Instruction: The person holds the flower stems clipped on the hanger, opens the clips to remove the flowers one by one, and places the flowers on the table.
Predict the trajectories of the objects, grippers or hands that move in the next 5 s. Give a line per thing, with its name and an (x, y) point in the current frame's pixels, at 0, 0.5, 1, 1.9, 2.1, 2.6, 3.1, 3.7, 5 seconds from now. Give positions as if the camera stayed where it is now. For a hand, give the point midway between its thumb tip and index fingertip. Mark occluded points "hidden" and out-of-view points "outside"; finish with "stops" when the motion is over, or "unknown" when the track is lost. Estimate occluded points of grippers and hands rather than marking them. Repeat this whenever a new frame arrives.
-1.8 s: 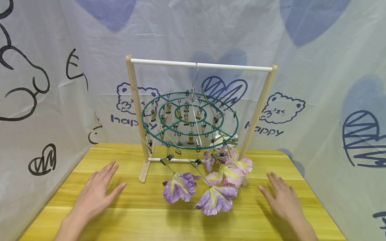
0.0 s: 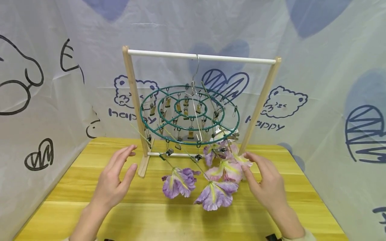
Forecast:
purple artificial flower: (179, 181) (179, 181) (179, 181) (171, 183) (171, 183) (169, 187) (169, 189) (169, 188) (165, 190)
left hand: (138, 153) (147, 150) (154, 150) (157, 149) stops
right hand: (241, 158) (218, 158) (196, 158) (174, 158) (172, 156) (170, 152) (169, 150) (167, 153) (170, 153)

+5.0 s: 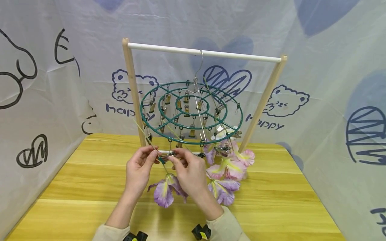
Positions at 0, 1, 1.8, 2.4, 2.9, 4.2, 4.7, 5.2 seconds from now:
purple artificial flower: (165, 189) (168, 185) (159, 186) (149, 194) (151, 199) (131, 212) (128, 213) (128, 214)
left hand: (157, 149) (155, 149) (147, 150) (147, 156) (153, 161) (147, 179) (143, 180) (144, 181)

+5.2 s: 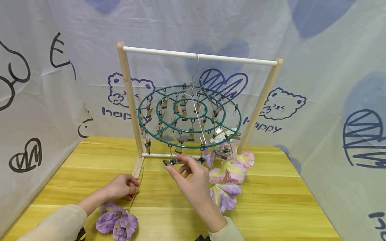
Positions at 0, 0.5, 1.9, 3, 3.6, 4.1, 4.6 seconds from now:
purple artificial flower: (224, 196) (224, 196) (224, 196) (224, 196) (206, 208) stops
metal hanger clip: (171, 161) (170, 162) (162, 156) stops
left hand: (140, 185) (140, 184) (145, 160) (181, 154) stops
right hand: (170, 160) (169, 161) (193, 163) stops

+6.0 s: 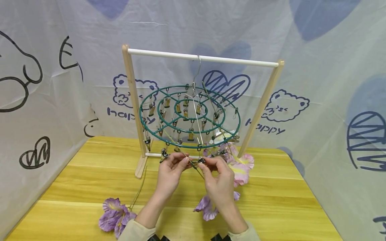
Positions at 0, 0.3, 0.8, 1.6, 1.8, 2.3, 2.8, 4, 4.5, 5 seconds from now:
purple artificial flower: (207, 208) (207, 207) (205, 207) (205, 210) (203, 214) (201, 224) (190, 228) (160, 226) (156, 225) (157, 224)
left hand: (187, 157) (187, 157) (186, 156) (183, 158) (181, 159) (182, 165) (179, 166) (168, 170) (163, 174) (161, 179)

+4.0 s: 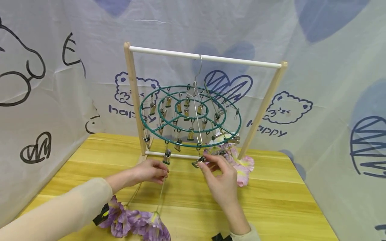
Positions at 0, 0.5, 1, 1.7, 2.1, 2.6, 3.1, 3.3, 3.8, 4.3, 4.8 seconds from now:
purple artificial flower: (153, 226) (149, 223) (150, 223) (144, 223) stops
left hand: (167, 170) (162, 173) (160, 178) (160, 180) (159, 180) (164, 170) (172, 164) (179, 161) (191, 157) (203, 164) (206, 153)
right hand: (199, 158) (199, 158) (199, 158) (199, 159) (199, 159) (200, 159) (210, 160) (220, 158) (229, 153) (226, 151) (222, 150)

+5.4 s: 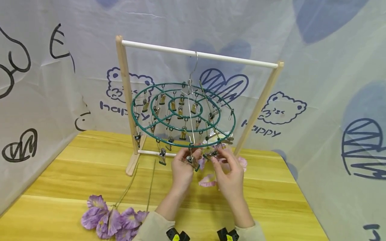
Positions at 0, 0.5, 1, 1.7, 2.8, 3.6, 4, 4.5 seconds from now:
pink artificial flower: (210, 180) (208, 181) (210, 185) (211, 187) (210, 187) (210, 187) (210, 187) (216, 194)

